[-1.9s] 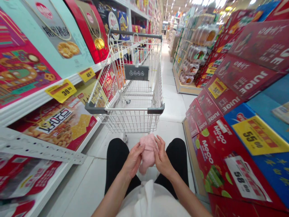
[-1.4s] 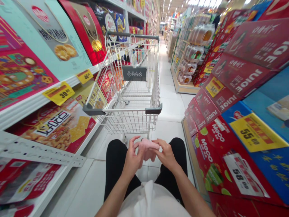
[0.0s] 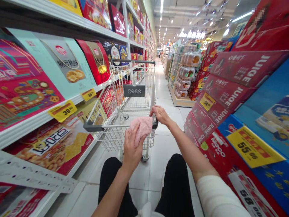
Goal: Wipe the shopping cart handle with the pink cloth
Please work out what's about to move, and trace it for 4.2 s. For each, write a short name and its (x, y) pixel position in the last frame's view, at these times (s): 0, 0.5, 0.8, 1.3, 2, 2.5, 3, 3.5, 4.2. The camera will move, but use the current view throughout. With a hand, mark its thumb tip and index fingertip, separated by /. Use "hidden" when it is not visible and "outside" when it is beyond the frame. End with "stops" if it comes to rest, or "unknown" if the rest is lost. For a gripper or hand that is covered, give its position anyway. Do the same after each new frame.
pink cloth: (142, 127) (154, 125) (155, 122) (138, 121) (134, 121) (135, 119) (121, 117) (116, 118) (98, 125)
left hand: (144, 136)/(140, 125) (157, 121)/(150, 122) (159, 121)/(153, 119) (140, 121)/(136, 120) (134, 119)/(133, 119) (134, 119)/(131, 119) (120, 120)/(121, 117) (119, 120)/(119, 115) (102, 128)/(99, 125)
right hand: (152, 107)/(152, 118) (150, 104)/(156, 117) (153, 100)/(157, 116) (150, 104)/(154, 117) (150, 108)/(154, 115) (149, 109)/(153, 114) unknown

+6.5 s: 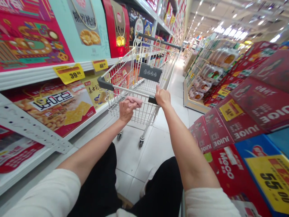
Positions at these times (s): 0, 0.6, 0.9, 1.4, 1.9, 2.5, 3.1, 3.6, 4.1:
pink cloth: (134, 102) (130, 104) (160, 112) (133, 106) (107, 99) (120, 102) (127, 112) (128, 111) (133, 112)
left hand: (134, 105)/(137, 103) (134, 107)/(135, 105) (158, 117)/(163, 116) (137, 109)/(139, 107) (114, 102)/(113, 100) (117, 104)/(119, 103) (128, 113)/(126, 111) (129, 114)/(129, 109) (134, 116)/(134, 110)

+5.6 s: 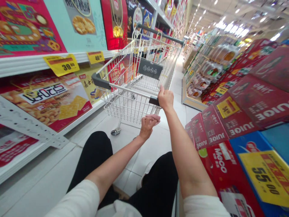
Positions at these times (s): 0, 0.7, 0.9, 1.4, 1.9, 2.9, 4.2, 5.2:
pink cloth: (154, 118) (151, 118) (155, 116) (147, 114) (142, 112) (135, 111) (126, 112) (111, 109)
metal wire shopping cart: (141, 86) (142, 85) (142, 84) (142, 85) (143, 85) (144, 85) (147, 86) (149, 87)
left hand: (151, 121)/(156, 120) (149, 121)/(154, 122) (151, 121)/(155, 121) (147, 120)/(149, 119) (140, 118)/(144, 116) (134, 115)/(139, 113) (125, 117)/(129, 115) (116, 115)/(115, 110)

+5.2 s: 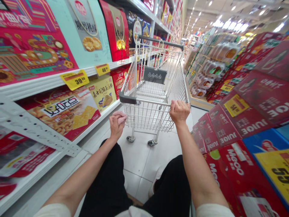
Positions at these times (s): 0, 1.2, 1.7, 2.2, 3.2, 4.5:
pink cloth: (120, 116) (142, 123) (130, 122) (123, 120) (122, 121) (131, 126)
left hand: (125, 121)/(123, 116) (142, 127)/(141, 122) (133, 127)/(132, 121) (127, 126)/(123, 120) (121, 125)/(122, 121) (135, 130)/(133, 125)
right hand: (173, 102)/(172, 107) (177, 102)/(174, 107) (176, 101)/(174, 107) (170, 110)/(171, 105) (168, 112)/(169, 107) (164, 125)/(162, 114)

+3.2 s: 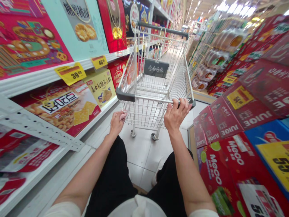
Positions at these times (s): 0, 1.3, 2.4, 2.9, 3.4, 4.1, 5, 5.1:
pink cloth: (122, 116) (131, 121) (126, 120) (140, 125) (152, 127) (163, 128) stops
left hand: (122, 120)/(123, 116) (136, 125)/(134, 120) (132, 123)/(127, 120) (143, 127)/(140, 123) (155, 131)/(153, 126) (163, 130)/(165, 128) (164, 130)/(165, 131) (163, 131)/(164, 132)
right hand: (170, 106)/(172, 100) (166, 118)/(164, 108) (159, 125)/(156, 112) (157, 126)/(153, 116) (168, 128)/(165, 115) (180, 117)/(178, 102) (178, 117)/(177, 103) (178, 117)/(177, 102)

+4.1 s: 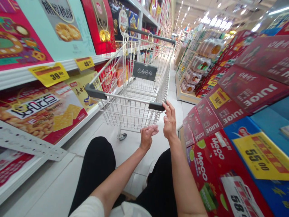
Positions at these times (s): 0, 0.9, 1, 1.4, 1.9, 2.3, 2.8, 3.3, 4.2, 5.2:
pink cloth: (152, 130) (152, 130) (151, 131) (141, 117) (141, 112) (131, 96) (124, 98) (106, 100) (126, 97) (142, 104)
metal wire shopping cart: (138, 89) (138, 88) (137, 88) (138, 87) (138, 88) (138, 89) (136, 87) (140, 87) (149, 88) (154, 86)
left hand: (151, 132)/(154, 130) (152, 132)/(154, 132) (151, 133)/(153, 134) (140, 119)/(140, 118) (140, 115)/(142, 113) (131, 102)/(135, 96) (127, 100)/(130, 97) (112, 105)/(112, 96) (121, 98)/(129, 96) (147, 96)/(145, 102)
right hand: (165, 117)/(162, 103) (163, 118)/(162, 104) (163, 118)/(162, 103) (163, 116)/(161, 103) (162, 113)/(162, 104) (162, 112)/(161, 105) (142, 104)/(141, 105) (155, 105)/(153, 112) (157, 107)/(157, 114) (159, 108)/(153, 118)

